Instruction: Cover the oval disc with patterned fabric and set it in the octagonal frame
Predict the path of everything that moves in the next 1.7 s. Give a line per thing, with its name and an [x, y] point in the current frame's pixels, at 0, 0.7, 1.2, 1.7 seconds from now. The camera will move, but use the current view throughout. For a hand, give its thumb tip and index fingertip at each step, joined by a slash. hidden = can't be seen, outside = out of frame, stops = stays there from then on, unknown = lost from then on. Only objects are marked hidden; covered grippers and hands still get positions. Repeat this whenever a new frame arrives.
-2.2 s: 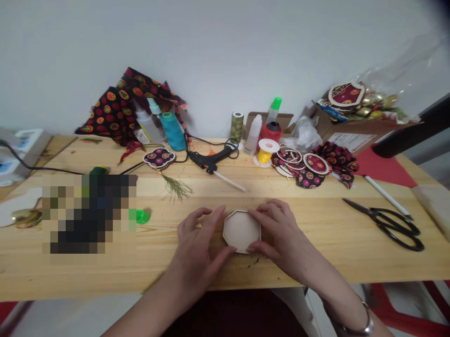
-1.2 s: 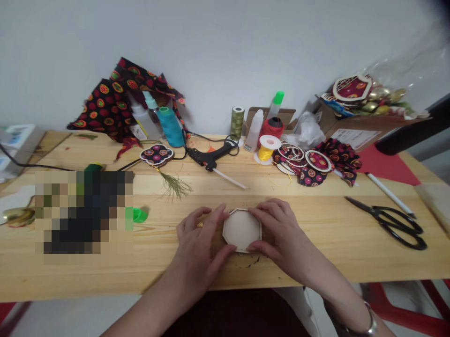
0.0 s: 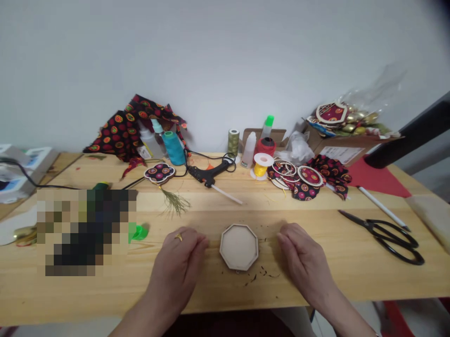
left hand: [204, 240]/[205, 253] [208, 213]/[206, 204] [207, 217]/[203, 215] [217, 216]/[215, 219]
right hand: [280, 233]/[287, 256] [273, 227]/[269, 232] [287, 212]/[282, 220] [272, 175]/[272, 166]

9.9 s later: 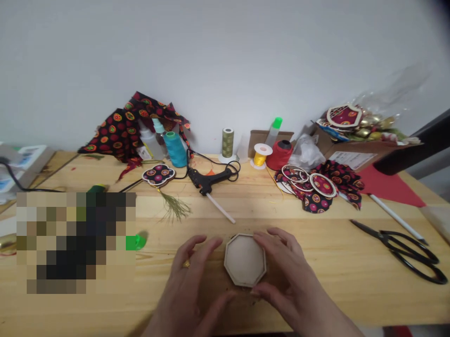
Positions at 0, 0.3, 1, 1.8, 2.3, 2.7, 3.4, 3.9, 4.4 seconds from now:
left hand: [219, 278]/[218, 239] [234, 277]/[225, 229] [241, 279]/[234, 226] [239, 276]/[236, 227] [239, 277]/[237, 227] [240, 276]/[239, 228] [236, 271]/[233, 226] [227, 276]/[225, 238] [227, 275]/[225, 235]
right hand: [257, 278]/[255, 235] [253, 280]/[249, 235] [258, 280]/[252, 237] [258, 277]/[252, 237] [259, 278]/[251, 238] [259, 277]/[251, 236] [265, 263]/[263, 233] [264, 270]/[262, 244] [262, 274]/[261, 244]

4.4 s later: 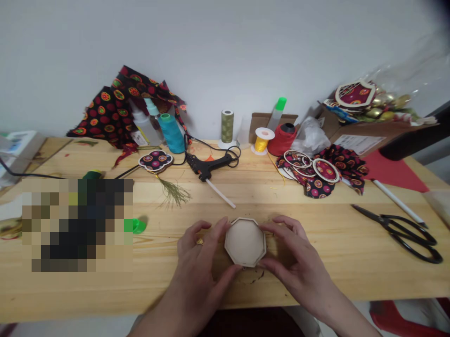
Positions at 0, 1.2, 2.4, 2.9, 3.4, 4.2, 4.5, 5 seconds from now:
left hand: [227, 257]/[225, 220] [229, 255]/[228, 219] [229, 255]/[228, 221] [229, 255]/[228, 215] [235, 257]/[237, 205] [239, 263]/[230, 209] [240, 270]/[223, 216] [236, 270]/[225, 216]
right hand: [262, 256]/[262, 228] [261, 256]/[261, 228] [260, 256]/[260, 228] [261, 257]/[263, 223] [256, 260]/[257, 220] [254, 265]/[255, 217] [252, 268]/[248, 217] [251, 264]/[252, 214]

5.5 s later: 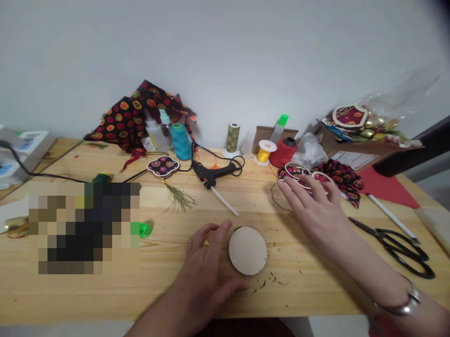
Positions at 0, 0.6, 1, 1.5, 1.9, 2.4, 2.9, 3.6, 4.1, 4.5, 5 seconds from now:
octagonal wooden frame: [287, 193] [267, 213] stops
thin round wooden ring: [298, 171] [298, 171] [298, 171] [298, 171] [298, 171] [298, 167] [297, 211] [267, 193] [268, 177] stops
small black patterned fabric piece with pins: hidden [305, 180] [305, 180] [305, 180] [304, 174] [302, 166] [305, 181] [333, 187] [296, 242] [246, 262] [247, 261]
left hand: [236, 273]/[229, 223] [233, 271]/[228, 222] [226, 251]/[231, 226] [223, 244]/[229, 251] [224, 245]/[228, 247] [221, 245]/[226, 246] [229, 241]/[234, 223] [263, 192]/[264, 205] [268, 218]/[280, 240] [246, 254]/[253, 251] [250, 256]/[256, 251]
right hand: [294, 202]/[278, 185] [290, 233]/[270, 215] [303, 238]/[305, 254] [307, 207]/[312, 207] [298, 184]/[295, 178] [307, 155]/[303, 158] [310, 176]/[308, 184] [341, 180]/[336, 183] [308, 239]/[307, 238] [274, 260]/[260, 265] [253, 263]/[247, 255]

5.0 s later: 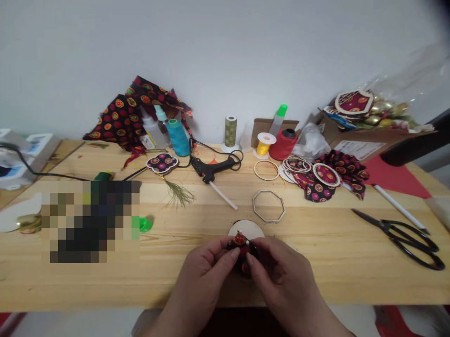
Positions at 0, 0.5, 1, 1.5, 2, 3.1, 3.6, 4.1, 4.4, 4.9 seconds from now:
small black patterned fabric piece with pins: [243, 253] [248, 251] [244, 258] [246, 274] [243, 288] [241, 294] [241, 299] [240, 288] [244, 293] [246, 292]
left hand: [246, 248]/[253, 243] [248, 253]/[253, 242] [244, 249]/[248, 243] [259, 271]/[260, 265] [261, 281]/[262, 280] [257, 268]/[257, 282] [258, 274]/[256, 292] [253, 260]/[251, 276] [254, 263]/[255, 283] [253, 267]/[257, 290]
right hand: [250, 255]/[245, 248] [264, 242]/[260, 245] [262, 242]/[257, 263] [258, 267]/[249, 261] [259, 265]/[254, 247] [260, 264]/[253, 271] [274, 251]/[264, 256] [270, 288]/[257, 291] [260, 263]/[252, 264] [260, 263]/[251, 270]

